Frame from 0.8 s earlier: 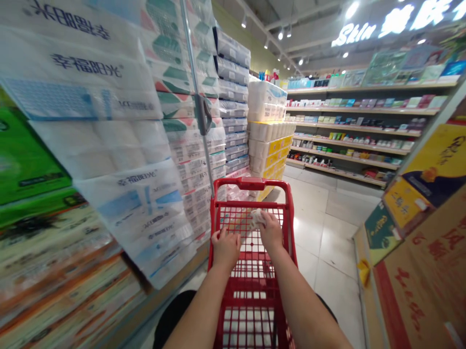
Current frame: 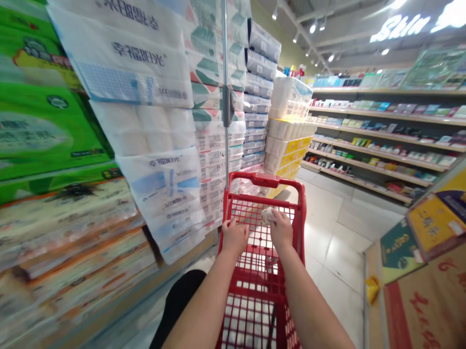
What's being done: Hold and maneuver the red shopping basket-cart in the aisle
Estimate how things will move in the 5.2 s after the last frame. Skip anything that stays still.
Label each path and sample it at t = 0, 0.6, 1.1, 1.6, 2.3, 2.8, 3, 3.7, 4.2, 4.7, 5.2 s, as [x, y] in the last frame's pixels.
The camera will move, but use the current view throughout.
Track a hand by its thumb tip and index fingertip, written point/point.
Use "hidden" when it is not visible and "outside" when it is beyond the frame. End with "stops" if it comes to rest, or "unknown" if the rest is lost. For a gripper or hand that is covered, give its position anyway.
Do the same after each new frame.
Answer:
crumpled white cloth: [268, 215] [269, 227] [271, 222] [258, 229] [256, 230] [266, 227] [259, 231] [256, 227] [264, 224] [262, 223] [266, 229]
left hand: [248, 226]/[248, 234] [250, 230]/[250, 237] [249, 228]/[249, 233] [246, 229]/[246, 234] [246, 227]/[245, 234] [246, 228]/[246, 234] [246, 228]/[246, 234] [246, 229]/[245, 234] [244, 229]/[244, 234] [244, 231]/[244, 231] [261, 228]/[269, 219]
right hand: [274, 221]/[271, 210] [276, 233]/[272, 221] [273, 231]/[270, 218] [264, 236]/[259, 225] [264, 236]/[260, 223] [267, 235]/[264, 224] [265, 236]/[262, 225] [266, 235]/[261, 221] [267, 232]/[267, 221] [264, 226]/[264, 216] [264, 227]/[263, 219]

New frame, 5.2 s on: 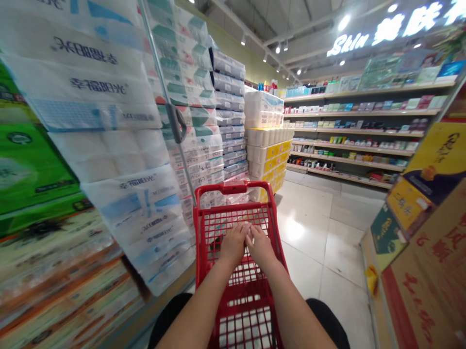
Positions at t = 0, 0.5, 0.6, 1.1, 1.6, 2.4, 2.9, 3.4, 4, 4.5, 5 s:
crumpled white cloth: [248, 236] [230, 221] [239, 225] [221, 219] [241, 226] [236, 223] [221, 223] [233, 226] [225, 224] [222, 221] [219, 225]
left hand: [243, 236]/[250, 225] [232, 234]/[240, 222] [232, 235]/[243, 224] [227, 236]/[235, 221] [233, 238]/[244, 228] [234, 236]/[240, 228] [223, 235]/[231, 221] [228, 237]/[237, 228] [223, 236]/[233, 223] [222, 234]/[232, 222] [220, 236]/[224, 225]
right hand: [246, 234]/[245, 226] [248, 235]/[243, 233] [250, 238]/[243, 234] [248, 242]/[245, 235] [248, 242]/[243, 236] [248, 242]/[242, 238] stops

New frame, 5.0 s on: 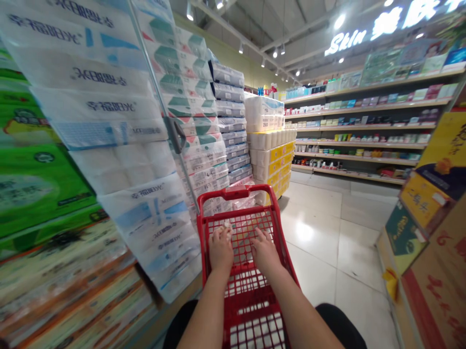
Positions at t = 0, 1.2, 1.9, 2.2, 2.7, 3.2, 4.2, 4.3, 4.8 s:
crumpled white cloth: [226, 229] [230, 229] [233, 233] [244, 237] [231, 234] [233, 233] [246, 231] [247, 231] [253, 235]
left hand: [229, 240]/[231, 229] [232, 240]/[236, 230] [235, 243]/[237, 236] [239, 245]/[242, 238] [234, 243]/[236, 237] [236, 244]/[239, 237] [244, 237]/[246, 230] [247, 238]/[248, 228] [246, 265]/[243, 259]
right hand: [255, 248]/[250, 244] [255, 247]/[252, 247] [255, 247]/[252, 248] [255, 247]/[252, 247] [256, 246]/[251, 247] [255, 246]/[252, 247] [249, 252]/[248, 226] [252, 251]/[247, 226] [258, 241]/[252, 226]

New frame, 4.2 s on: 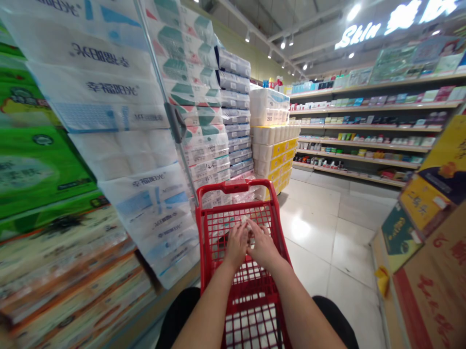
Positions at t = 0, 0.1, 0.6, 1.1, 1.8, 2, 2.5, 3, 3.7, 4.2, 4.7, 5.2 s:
red shopping cart: [243, 269] [243, 269] [244, 269] [244, 268] [251, 261] [252, 261] [253, 259] [247, 257] [243, 251] [246, 249] [249, 253] [250, 254]
crumpled white cloth: [246, 225] [247, 225] [252, 229] [250, 228] [253, 224] [266, 219] [266, 220] [255, 240] [246, 232] [254, 226] [248, 237] [249, 242]
left hand: [244, 230]/[246, 223] [246, 231]/[248, 222] [244, 257]/[242, 252] [241, 253]/[244, 253] [248, 245]/[250, 246] [249, 243]/[252, 244] [247, 246]/[253, 243] [240, 243]/[248, 239] [237, 228]/[242, 227] [238, 228]/[243, 227] [240, 237]/[247, 231] [241, 235]/[247, 226]
right hand: [248, 245]/[248, 220] [250, 244]/[247, 219] [257, 235]/[252, 220] [253, 235]/[246, 225] [259, 232]/[250, 225] [267, 228]/[260, 220] [268, 229]/[261, 220] [259, 247]/[250, 238] [251, 236]/[244, 228] [254, 236]/[247, 227] [252, 244]/[244, 236] [252, 248]/[248, 226]

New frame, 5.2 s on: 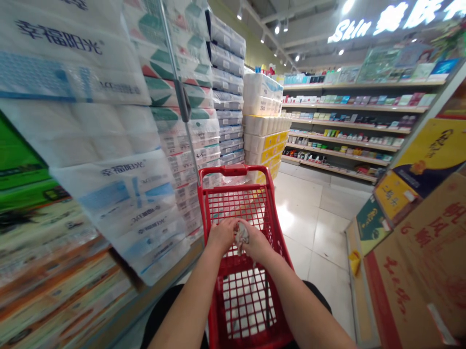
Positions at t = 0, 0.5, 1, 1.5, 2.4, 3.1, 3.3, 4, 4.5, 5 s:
red shopping cart: [242, 248] [243, 250] [244, 254] [244, 259] stops
crumpled white cloth: [242, 236] [245, 243] [247, 244] [254, 236] [247, 239] [248, 239] [249, 241] [256, 234] [258, 239] [246, 238]
left hand: [234, 229]/[240, 220] [233, 232]/[241, 220] [228, 249]/[236, 231] [230, 255]/[236, 235] [234, 246]/[241, 229] stops
right hand: [245, 242]/[241, 220] [247, 250]/[244, 228] [248, 249]/[244, 233] [256, 244]/[253, 227] [250, 243]/[244, 231] [251, 244]/[245, 233] [254, 244]/[248, 234] [257, 240]/[253, 233] [260, 242]/[257, 242] [253, 242]/[245, 230]

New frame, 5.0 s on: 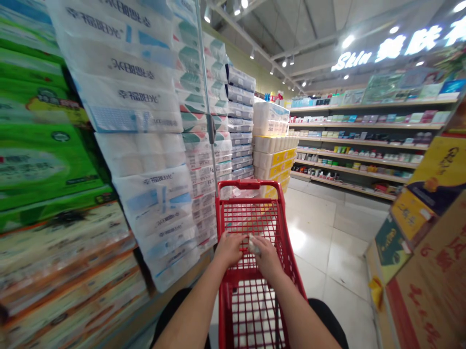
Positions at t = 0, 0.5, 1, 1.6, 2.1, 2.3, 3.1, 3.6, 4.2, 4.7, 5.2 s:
crumpled white cloth: [253, 244] [259, 238] [246, 240] [256, 241] [248, 244] [268, 236] [261, 238] [250, 248] [241, 259] [259, 238] [260, 238]
left hand: [241, 251]/[250, 237] [240, 251]/[248, 237] [241, 249]/[249, 238] [241, 250]/[249, 237] [241, 249]/[249, 237] [241, 250]/[250, 236] [241, 250]/[250, 236] [243, 241]/[247, 232] [240, 241]/[246, 231] [244, 239]/[248, 236] [244, 241]/[248, 236]
right hand: [260, 249]/[252, 237] [261, 250]/[256, 234] [255, 253]/[248, 237] [257, 250]/[252, 237] [259, 252]/[249, 239] [265, 242]/[268, 229] [266, 246]/[261, 233] [256, 251]/[249, 239] [248, 261]/[238, 250] [264, 247]/[257, 236] [259, 241]/[263, 233]

